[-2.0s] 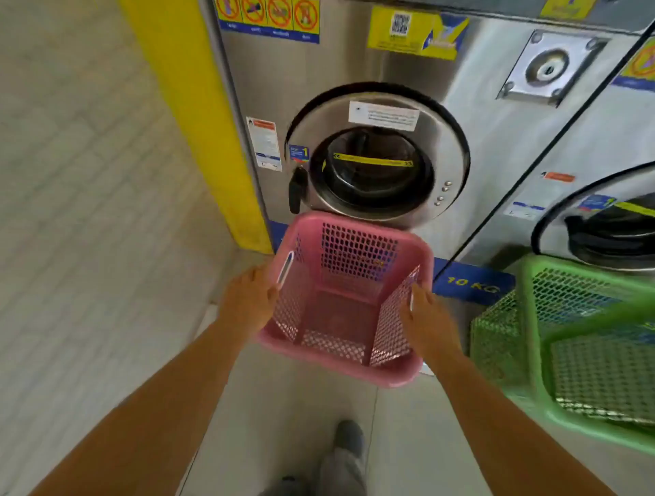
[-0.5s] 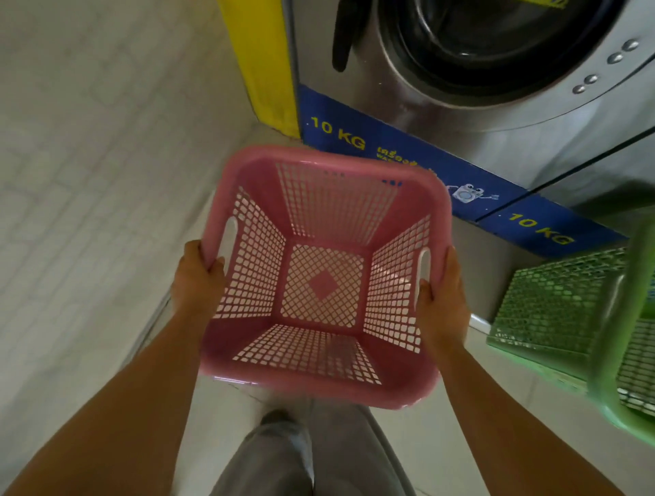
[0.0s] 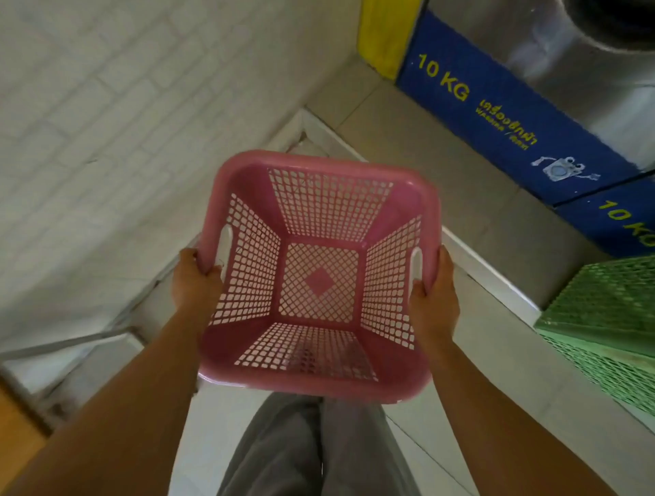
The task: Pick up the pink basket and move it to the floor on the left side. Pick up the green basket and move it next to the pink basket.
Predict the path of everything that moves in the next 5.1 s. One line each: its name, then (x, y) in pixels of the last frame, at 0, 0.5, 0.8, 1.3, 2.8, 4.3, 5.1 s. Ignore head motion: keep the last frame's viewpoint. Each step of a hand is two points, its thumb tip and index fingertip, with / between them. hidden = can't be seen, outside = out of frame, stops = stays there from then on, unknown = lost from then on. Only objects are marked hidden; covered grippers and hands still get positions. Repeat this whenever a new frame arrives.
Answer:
pink laundry basket: (320, 276) (296, 295) (294, 299) (289, 287) stops
green laundry basket: (609, 322) (609, 322) (609, 322) (609, 322) outside (566, 411) (503, 378)
left hand: (216, 268)/(203, 258) (203, 310)/(192, 300) (222, 320)/(189, 303) (261, 338)/(240, 309) outside (496, 418)/(484, 385) (436, 398)/(423, 376)
right hand: (419, 274)/(443, 247) (372, 288)/(387, 257) (365, 307)/(385, 270) (410, 364)/(428, 329) outside outside (626, 418)/(650, 385)

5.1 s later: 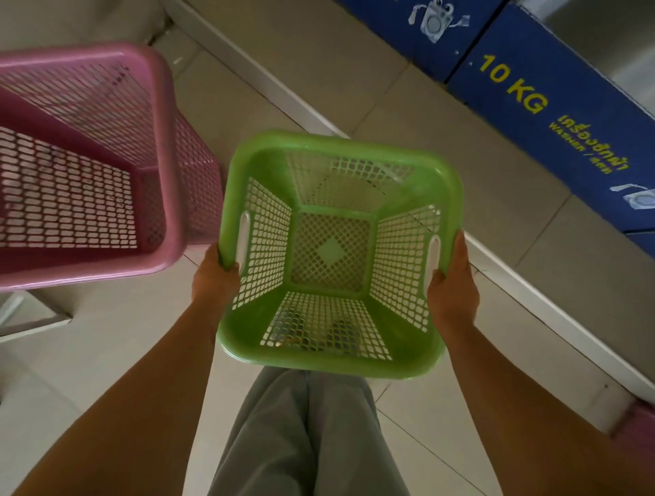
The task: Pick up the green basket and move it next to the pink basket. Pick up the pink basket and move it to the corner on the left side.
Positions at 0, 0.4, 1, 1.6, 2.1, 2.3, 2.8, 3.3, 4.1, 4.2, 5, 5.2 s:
pink laundry basket: (92, 169) (92, 169) (92, 169) (98, 174) (103, 180) (83, 206) outside outside outside outside outside outside
green laundry basket: (338, 254) (340, 254) (357, 244) stops
left hand: (233, 267)/(227, 248) (235, 279)/(218, 251) (44, 275)/(27, 259) outside outside outside outside outside outside outside outside outside
right hand: (443, 273)/(466, 232) (408, 281)/(431, 250) (211, 237)/(230, 199) (134, 172)/(162, 136) (151, 180)/(154, 131) (129, 196)/(126, 144) outside outside outside outside outside outside

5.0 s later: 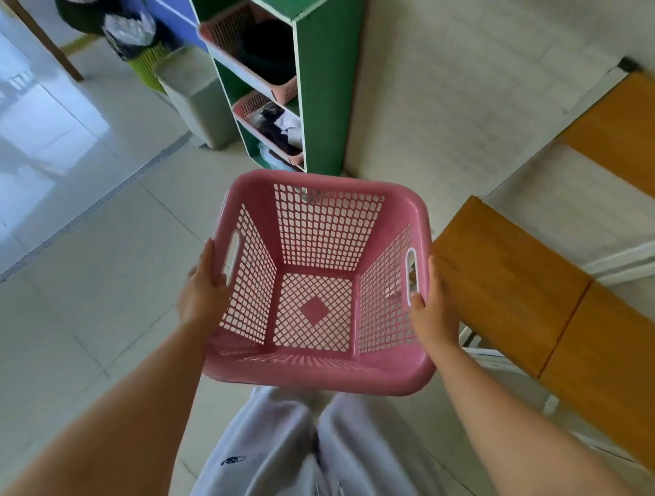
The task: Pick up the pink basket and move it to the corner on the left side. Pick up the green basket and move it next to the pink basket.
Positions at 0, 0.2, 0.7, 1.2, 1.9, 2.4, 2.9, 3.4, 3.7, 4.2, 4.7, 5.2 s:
pink laundry basket: (319, 284) (322, 239) (354, 197) (370, 193) (374, 191) (381, 194) stops
left hand: (221, 277)/(211, 239) (234, 214)/(240, 179) (292, 157)/(306, 133) (320, 155)/(334, 137) (330, 160)/(338, 144) (352, 165)/(352, 158) (441, 261)/(446, 259) outside outside outside outside outside
right hand: (413, 288)/(434, 255) (411, 257)/(436, 229) (422, 224)/(447, 205) (414, 225)/(438, 211) (408, 225)/(431, 212) (413, 249)/(436, 256) (459, 412)/(488, 427) outside outside outside outside outside

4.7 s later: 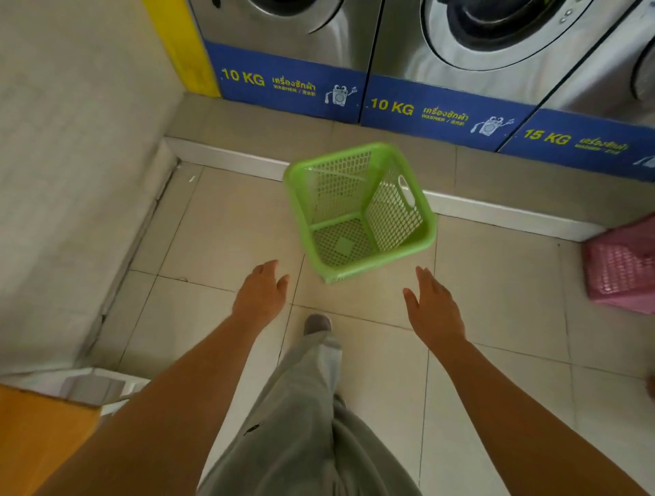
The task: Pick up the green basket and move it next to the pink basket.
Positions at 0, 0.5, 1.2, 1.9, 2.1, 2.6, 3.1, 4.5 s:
green laundry basket: (358, 213) (358, 213) (355, 216) (333, 238) (314, 282) outside outside hidden
left hand: (285, 274)/(274, 259) (313, 206)/(298, 200) (304, 217)/(290, 216) (267, 275)/(251, 278) (240, 353)/(223, 357) outside outside unknown
right hand: (407, 290)/(421, 268) (412, 203)/(422, 187) (406, 189)/(413, 171) (390, 188)/(391, 161) (373, 218)/(371, 187) (265, 393)/(226, 362) outside unknown

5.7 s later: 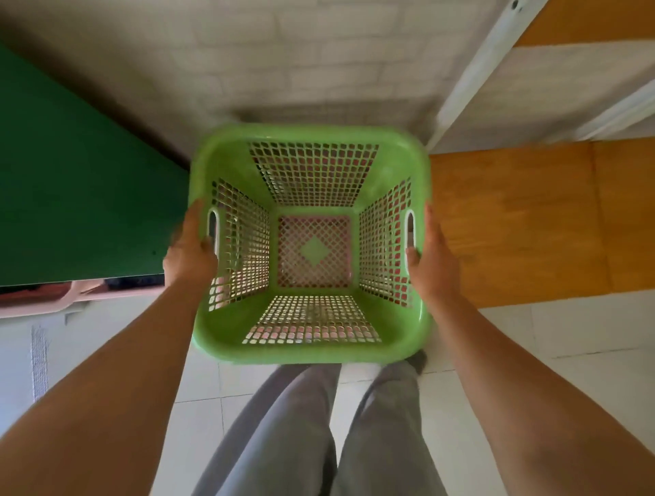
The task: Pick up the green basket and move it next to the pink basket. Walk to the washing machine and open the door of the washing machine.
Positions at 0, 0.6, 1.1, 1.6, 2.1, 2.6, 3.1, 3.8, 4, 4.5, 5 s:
green laundry basket: (312, 245) (339, 235) (339, 235) (339, 235) hidden hidden hidden hidden hidden hidden hidden
left hand: (200, 243)/(199, 198) (267, 269)/(248, 233) (486, 308)/(472, 264) outside outside outside outside outside outside outside outside
right hand: (409, 246)/(429, 204) (405, 288)/(417, 256) outside outside outside outside outside outside outside outside outside

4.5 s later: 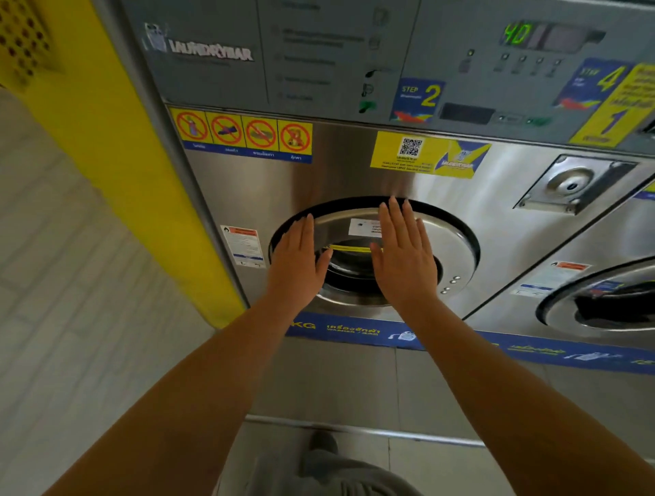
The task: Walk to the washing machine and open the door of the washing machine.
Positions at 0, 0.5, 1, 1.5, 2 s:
round steel washing machine door: (370, 256) (376, 285) (414, 359) (477, 375) (507, 369)
left hand: (330, 247)/(307, 214) (327, 309)/(313, 267) (353, 400)/(366, 353) (495, 430)/(502, 375) (553, 436)/(557, 379)
right hand: (375, 241)/(388, 207) (371, 266)/(399, 236) (435, 363)/(466, 328) (550, 432)/(573, 382) (615, 430)/(649, 386)

